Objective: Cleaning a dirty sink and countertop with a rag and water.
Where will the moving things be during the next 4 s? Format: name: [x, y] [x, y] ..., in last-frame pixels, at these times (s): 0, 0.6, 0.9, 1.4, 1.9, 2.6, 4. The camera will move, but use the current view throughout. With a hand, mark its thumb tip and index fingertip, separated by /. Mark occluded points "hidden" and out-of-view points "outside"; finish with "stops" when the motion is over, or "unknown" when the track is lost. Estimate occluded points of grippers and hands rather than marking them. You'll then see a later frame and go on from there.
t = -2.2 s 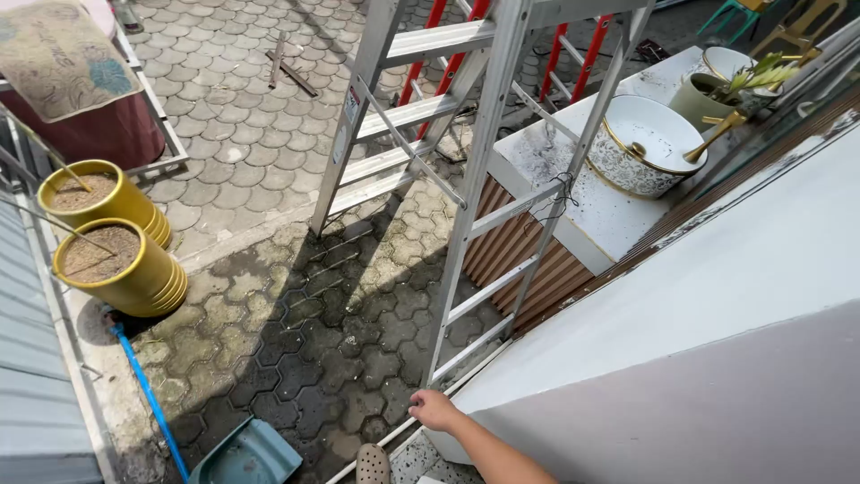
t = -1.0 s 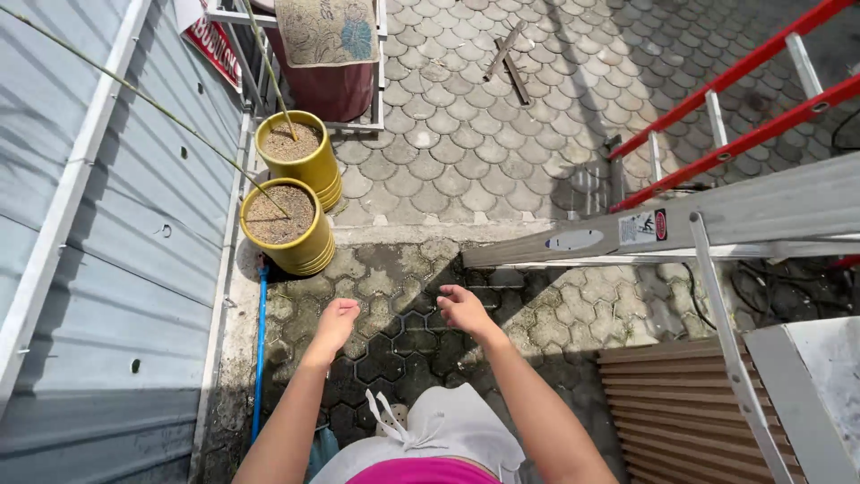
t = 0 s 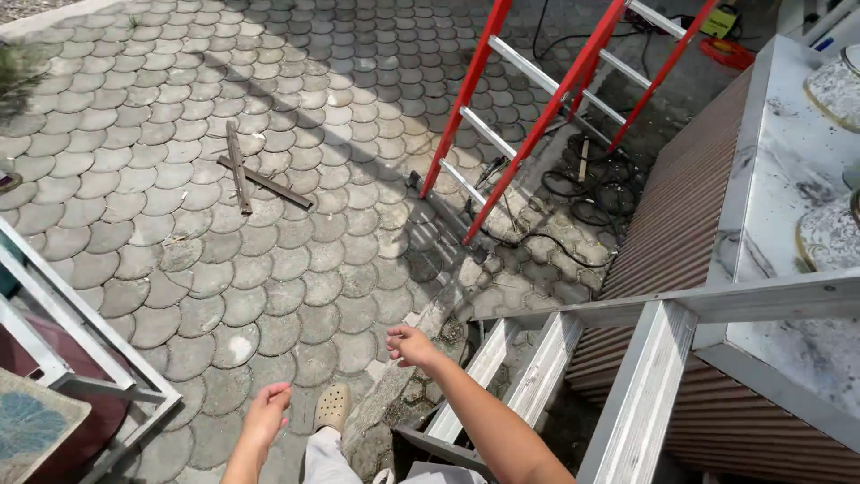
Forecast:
left hand: [287, 388]/[287, 383] [413, 237]/[414, 239] [488, 226]/[488, 228] [574, 183]/[572, 186] [672, 153]/[671, 157] [832, 161]/[831, 165] outside
right hand: [385, 338]/[384, 333] [490, 277]/[493, 278] [557, 278]/[560, 282] [658, 222]/[658, 227] [772, 197]/[772, 202] outside outside

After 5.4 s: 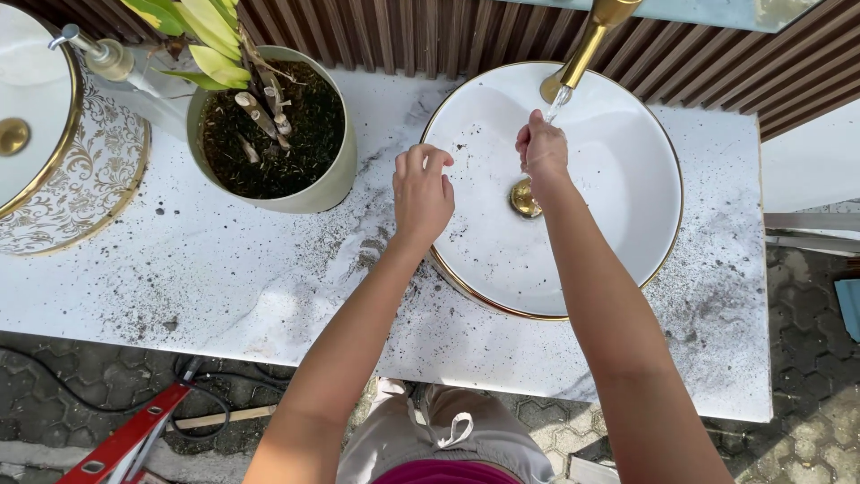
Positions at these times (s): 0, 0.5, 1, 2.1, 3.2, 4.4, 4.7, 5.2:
round gold drain stopper: [525, 199] [525, 199] [525, 199] [538, 195] [388, 172] [458, 190] stops
left hand: [444, 181]/[449, 165] [424, 182]/[429, 157] [422, 178]/[429, 158] [539, 214]/[537, 173] [387, 150]/[382, 154] [477, 179]/[453, 173] [472, 175]/[453, 173] [483, 178]/[461, 178]
right hand: [539, 108]/[525, 141] [449, 198]/[462, 160] [449, 192]/[455, 157] [539, 261]/[555, 225] [418, 182]/[437, 161] [469, 221]/[472, 183] [437, 158]/[453, 125] [563, 215]/[562, 181]

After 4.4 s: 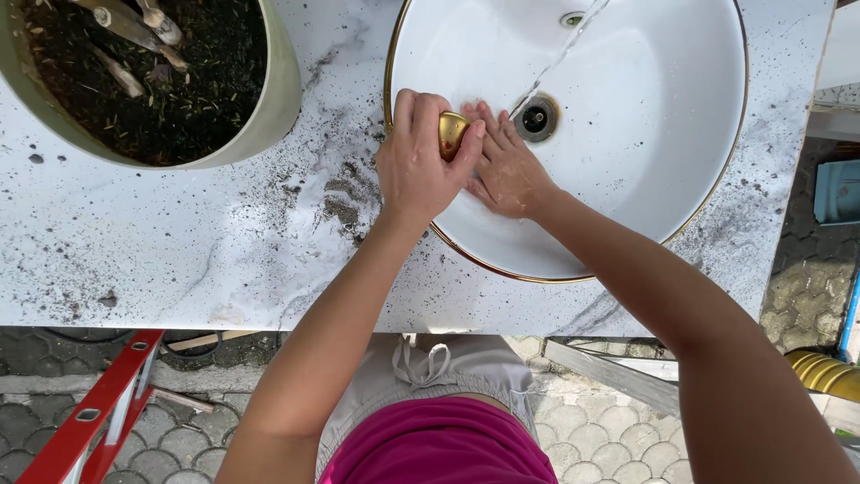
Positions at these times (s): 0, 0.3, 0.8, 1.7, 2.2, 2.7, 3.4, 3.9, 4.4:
round gold drain stopper: [450, 136] [451, 137] [456, 138] [551, 79] [465, 143] [457, 129] [453, 128] [463, 132] [550, 98]
left hand: [480, 125]/[443, 115] [472, 119]/[443, 115] [487, 121]/[454, 119] [562, 100]/[549, 64] [484, 144]/[473, 91] [478, 134]/[465, 86] [473, 131]/[457, 88] [477, 136]/[466, 89] [552, 122]/[544, 76]
right hand: [462, 164]/[464, 110] [415, 76]/[435, 21] [582, 149]/[583, 100] [581, 162]/[613, 124] [449, 106]/[478, 57] [473, 95]/[469, 56] [450, 81]/[472, 28] [423, 129]/[434, 79] unknown

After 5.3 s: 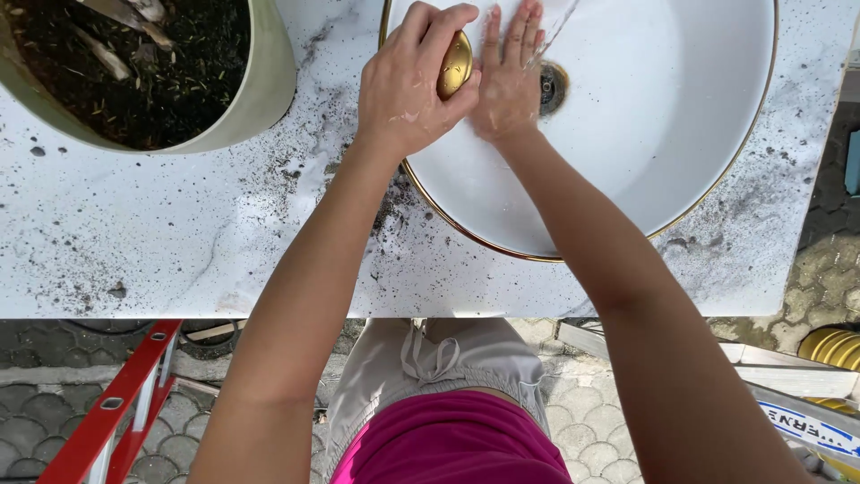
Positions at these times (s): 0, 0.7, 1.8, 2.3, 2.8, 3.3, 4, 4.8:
round gold drain stopper: [454, 65] [456, 57] [459, 49] [455, 55] [453, 54] [449, 54] [453, 46] [452, 42]
left hand: [469, 78]/[464, 18] [474, 66]/[469, 6] [480, 61]/[470, 4] [476, 65]/[466, 10] [475, 63]/[463, 9] [478, 61]/[464, 4] [478, 55]/outside [477, 50]/outside
right hand: [461, 75]/[485, 19] [599, 56]/[629, 8] [441, 98]/[447, 40] [490, 114]/[493, 70] [545, 78]/[589, 21] [492, 197]/[518, 180] [465, 72]/[474, 16] [484, 136]/[526, 93]

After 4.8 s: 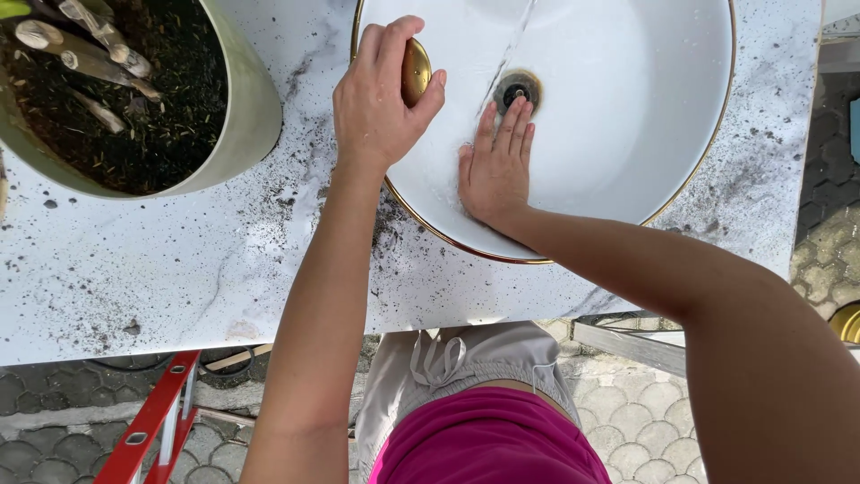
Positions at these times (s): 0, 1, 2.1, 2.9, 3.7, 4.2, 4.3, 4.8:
round gold drain stopper: [414, 73] [528, 90] [536, 105] [520, 101] stops
left hand: [441, 76]/[417, 25] [526, 120]/[538, 59] [530, 138]/[554, 79] [506, 41]/[485, 55] outside [265, 248]/[252, 255] [218, 297]/[208, 301] [211, 339]/[203, 335]
right hand: [463, 151]/[500, 107] [569, 96]/[577, 44] [565, 99]/[574, 45] [439, 166]/[436, 117] [570, 191]/[590, 148] [470, 175]/[482, 153] [421, 184]/[417, 158] [448, 99]/[450, 83]

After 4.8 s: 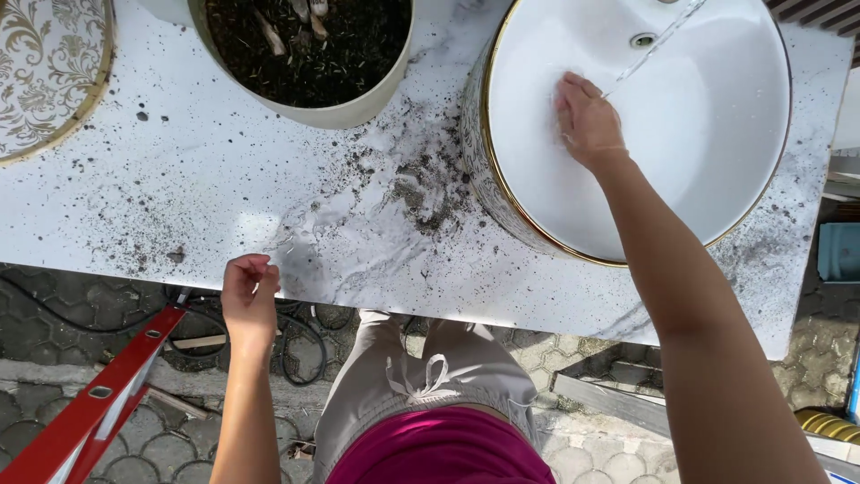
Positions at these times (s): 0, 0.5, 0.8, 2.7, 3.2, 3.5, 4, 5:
left hand: [276, 267]/[270, 261] [511, 73]/[507, 3] [503, 97]/[479, 101] [278, 472]/[289, 470] outside outside [309, 480]/outside [216, 381]/[208, 372]
right hand: [554, 98]/[555, 87] [578, 34]/[547, 43] [659, 36]/[630, 53] [486, 148]/[491, 136] [180, 279]/[138, 256] [134, 296]/[97, 278] [157, 303]/[119, 289] unknown

